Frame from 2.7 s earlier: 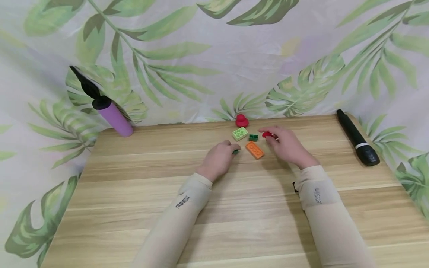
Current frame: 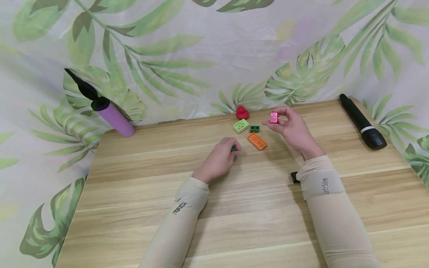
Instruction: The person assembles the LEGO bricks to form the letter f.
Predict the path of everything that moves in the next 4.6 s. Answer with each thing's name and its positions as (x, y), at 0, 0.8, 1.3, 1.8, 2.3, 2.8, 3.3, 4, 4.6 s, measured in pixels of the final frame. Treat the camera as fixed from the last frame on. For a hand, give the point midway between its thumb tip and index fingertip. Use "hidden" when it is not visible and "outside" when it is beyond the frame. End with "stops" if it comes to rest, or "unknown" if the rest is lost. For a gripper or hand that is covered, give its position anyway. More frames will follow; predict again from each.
red LEGO brick: (274, 118) (248, 137) (238, 142) (232, 144) stops
dark green LEGO brick: (255, 129) hidden hidden hidden hidden hidden (254, 129) (269, 121) (266, 130)
right hand: (261, 120) (239, 138) (229, 144) (224, 146) (224, 146) (231, 130) (244, 129) (254, 124) (254, 131)

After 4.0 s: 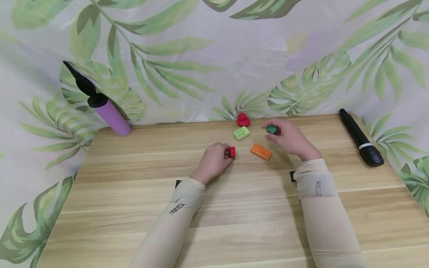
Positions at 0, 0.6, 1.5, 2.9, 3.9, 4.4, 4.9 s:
orange LEGO plate: (261, 152) (261, 152) (257, 149) (237, 144) (237, 149) stops
dark green LEGO brick: (271, 130) (267, 138) (261, 134) stops
right hand: (256, 132) (255, 139) (248, 147) (231, 147) (228, 151) stops

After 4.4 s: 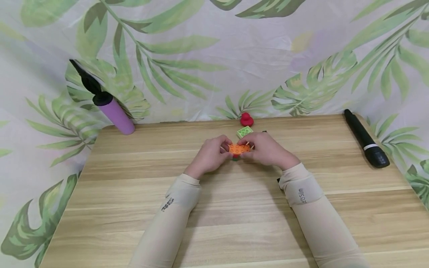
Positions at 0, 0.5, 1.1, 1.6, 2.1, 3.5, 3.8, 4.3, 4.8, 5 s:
dark green LEGO brick: (265, 133) (265, 133) (265, 133) (265, 133) (265, 133) (265, 140) (265, 143) (263, 146) (262, 139) (259, 139)
right hand: (231, 151) (230, 151) (230, 152) (230, 152) (230, 154) (253, 140) (252, 145) (252, 145) (249, 141) (246, 142)

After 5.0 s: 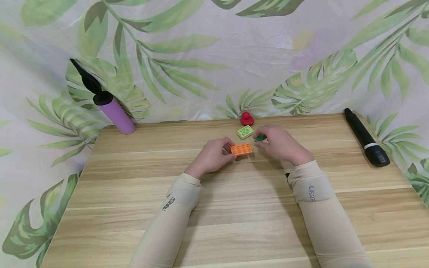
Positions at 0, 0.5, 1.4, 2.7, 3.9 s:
dark green LEGO brick: (259, 138) (245, 142) (239, 147) stops
right hand: (246, 142) (234, 144) (228, 150) (235, 131) (239, 133)

